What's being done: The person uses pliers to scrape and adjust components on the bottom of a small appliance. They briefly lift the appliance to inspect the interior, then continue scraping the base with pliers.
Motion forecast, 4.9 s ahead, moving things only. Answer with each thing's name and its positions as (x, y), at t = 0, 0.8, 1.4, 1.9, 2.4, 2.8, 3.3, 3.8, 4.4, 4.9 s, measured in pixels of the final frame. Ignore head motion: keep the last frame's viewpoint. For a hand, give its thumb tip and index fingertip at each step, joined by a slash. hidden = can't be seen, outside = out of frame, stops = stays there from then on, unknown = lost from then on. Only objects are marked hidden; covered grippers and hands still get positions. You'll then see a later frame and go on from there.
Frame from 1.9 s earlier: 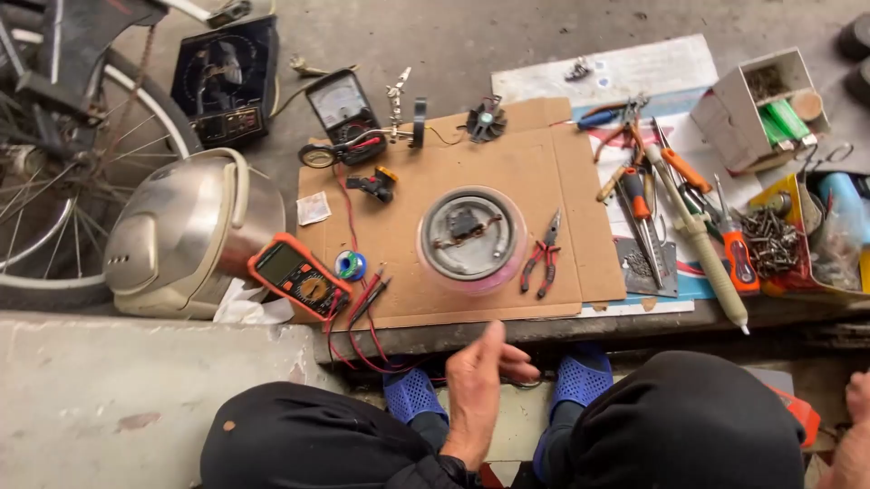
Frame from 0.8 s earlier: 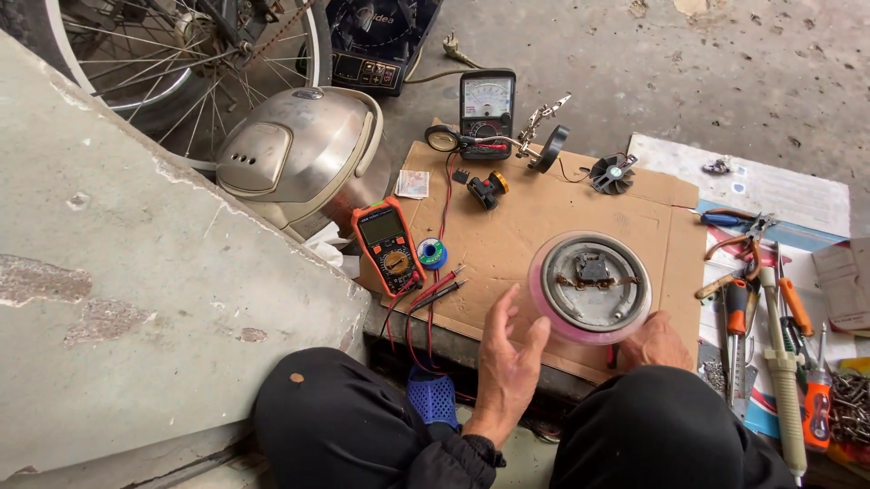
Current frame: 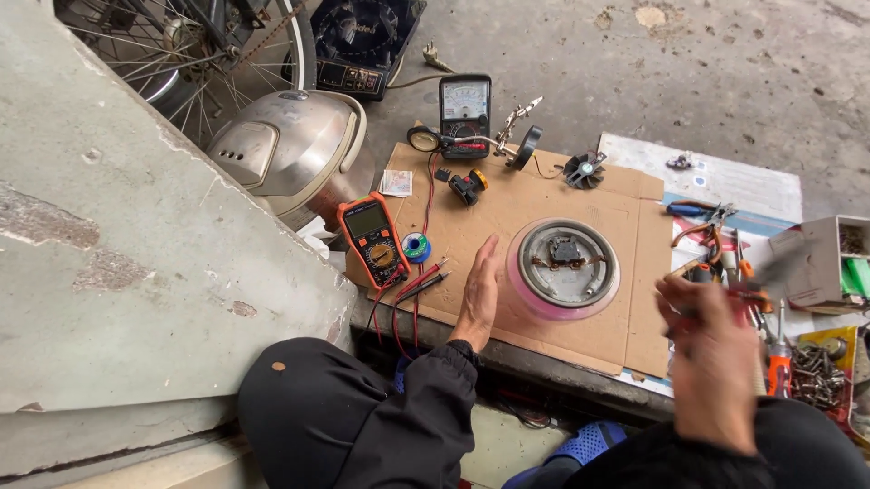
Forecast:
glass kettle with metal base and pink plastic inside: (563, 269) (541, 286) (545, 283) (544, 282) (547, 282) (543, 277) (538, 275) stops
red and gray needle-nose pliers: (741, 295) (647, 304) (543, 337) (513, 318) (509, 317) (518, 305) (577, 284) (552, 311) (565, 314) (519, 330)
left hand: (495, 257)/(499, 237) (480, 262)/(484, 258) (504, 254)/(503, 242) (501, 255)/(499, 243) (502, 257)/(498, 244) (503, 256)/(497, 239) stops
right hand: (714, 289)/(709, 286) (631, 307)/(618, 305) (548, 372)/(524, 365) (527, 345)/(499, 345) (526, 335)/(492, 336) (534, 329)/(515, 345) (604, 303)/(610, 330) (580, 328)/(570, 352) (596, 333)/(573, 350) (552, 343)/(523, 343)

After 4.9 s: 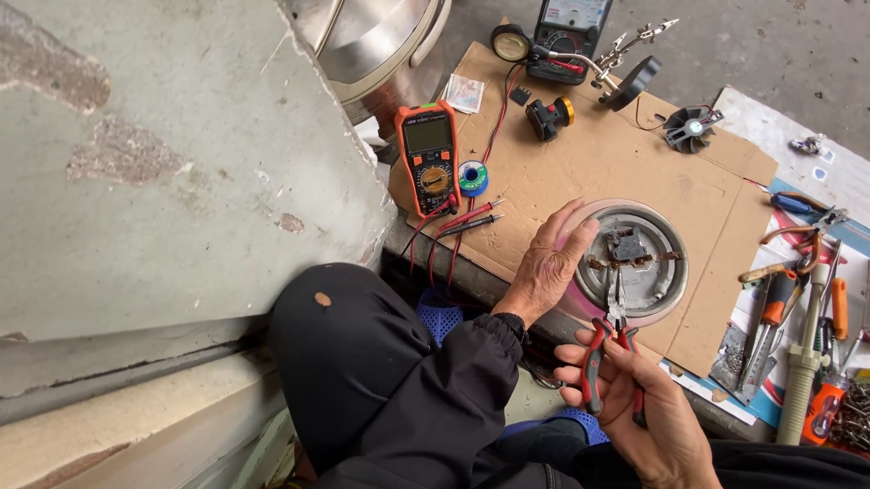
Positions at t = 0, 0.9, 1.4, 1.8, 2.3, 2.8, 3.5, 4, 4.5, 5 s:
glass kettle with metal base and pink plastic inside: (624, 262) (624, 261) (628, 264) (628, 269) (633, 267) (635, 269) (635, 274) stops
red and gray needle-nose pliers: (614, 334) (685, 301) (651, 333) (682, 311) (630, 342) (617, 342) (653, 338) (669, 330) (609, 343) (604, 335)
right hand: (620, 344)/(582, 333) (696, 302)/(693, 340) (658, 335)/(643, 364) (696, 322)/(684, 354) (634, 356)/(593, 350) (618, 349)/(575, 341) (656, 342)/(640, 368) (679, 345)/(651, 371) (611, 354)/(568, 346) (603, 338)/(565, 340)

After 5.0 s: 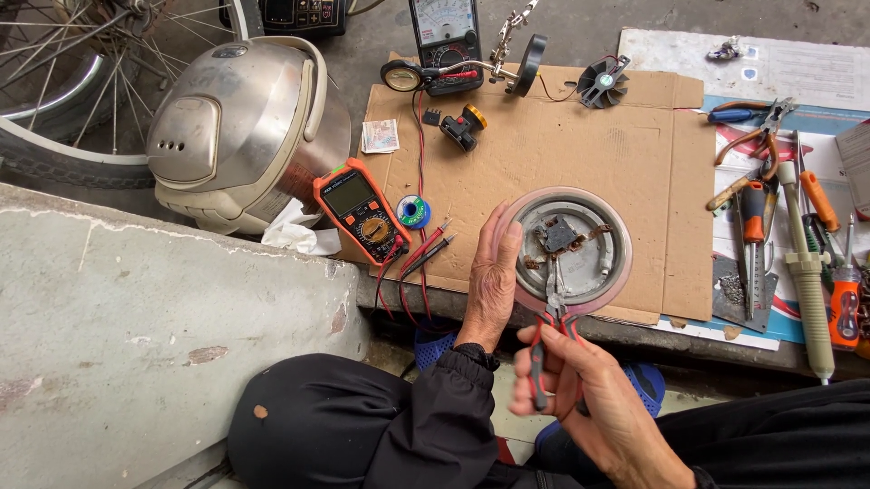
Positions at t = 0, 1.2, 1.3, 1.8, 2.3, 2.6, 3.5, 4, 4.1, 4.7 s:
red and gray needle-nose pliers: (556, 321) (574, 328) (569, 327) (555, 321) (623, 280) (625, 277) (561, 327) (537, 315) (531, 313) (623, 282)
right hand: (554, 325)/(523, 337) (583, 348)/(543, 339) (573, 347)/(535, 335) (556, 340)/(519, 328) (634, 287)/(648, 321) (642, 285)/(657, 326) (566, 346)/(529, 348) (534, 334)/(498, 321) (529, 326)/(493, 318) (630, 293)/(640, 328)

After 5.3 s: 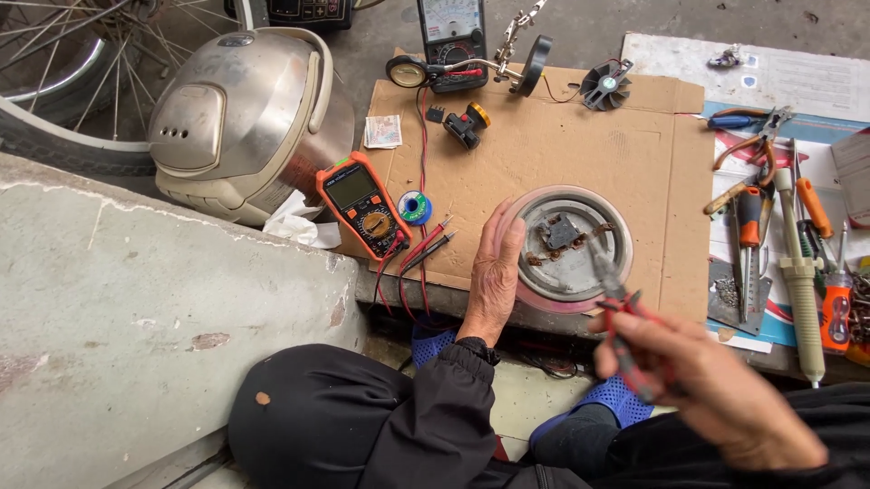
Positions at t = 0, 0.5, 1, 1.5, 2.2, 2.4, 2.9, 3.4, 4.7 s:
red and gray needle-nose pliers: (620, 304) (552, 317) (590, 313) (619, 309) (581, 314) (592, 313) (614, 310) (584, 316) (582, 315)
right hand: (623, 318)/(590, 329) (552, 331)/(518, 331) (596, 318)/(581, 341) (633, 314)/(616, 351) (597, 319)/(571, 349) (613, 317)/(587, 340) (633, 316)/(606, 338) (600, 322)/(579, 349) (595, 315)/(577, 343)

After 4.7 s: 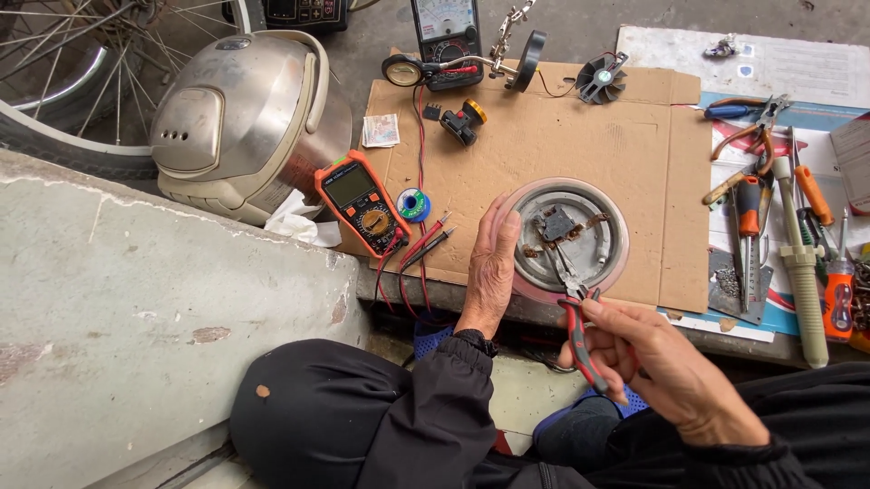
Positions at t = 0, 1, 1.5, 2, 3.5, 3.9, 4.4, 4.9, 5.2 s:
glass kettle with metal base and pink plastic inside: (565, 242) (566, 241) (566, 239) (562, 241) (601, 183) (598, 194) (611, 195) (658, 141) (665, 146)
red and gray needle-nose pliers: (579, 302) (584, 300) (594, 298) (681, 241) (709, 237) stops
left hand: (512, 220)/(507, 197) (512, 221)/(505, 197) (514, 220)/(506, 197) (488, 225)/(500, 213) (582, 244)/(555, 134) (582, 250)/(544, 154) (568, 237)/(541, 167) (515, 244)/(493, 218) (540, 225)/(544, 196)
right hand: (592, 301)/(575, 329) (603, 299)/(586, 330) (617, 297)/(595, 326) (691, 236)/(673, 257) (648, 176)/(624, 177) (715, 150)/(672, 157) (654, 209)/(659, 217) (747, 117)/(747, 126) (780, 118)/(760, 118)

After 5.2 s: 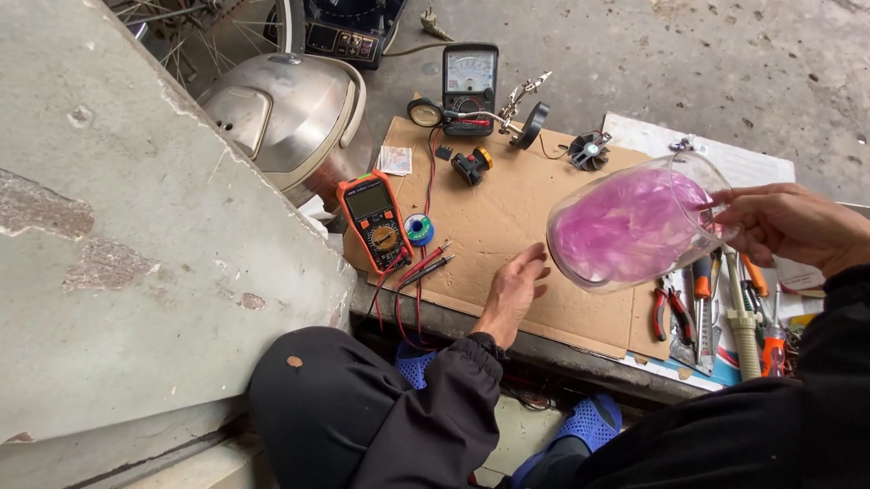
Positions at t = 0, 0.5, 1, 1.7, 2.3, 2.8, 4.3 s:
glass kettle with metal base and pink plastic inside: (639, 223) (655, 234) (637, 233) (625, 239) (624, 246) (611, 242) (568, 265)
left hand: (541, 264)/(542, 244) (566, 275)/(568, 231) (555, 261)/(563, 247) (578, 303)/(572, 292) (583, 316)/(593, 310) (567, 300)/(568, 293) (502, 242)/(492, 242)
right hand: (727, 213)/(711, 212) (720, 230)/(717, 224) (715, 216)/(716, 206) (686, 185)/(677, 173) (682, 194)/(673, 176) (676, 205)/(673, 180) (680, 282)/(628, 276)

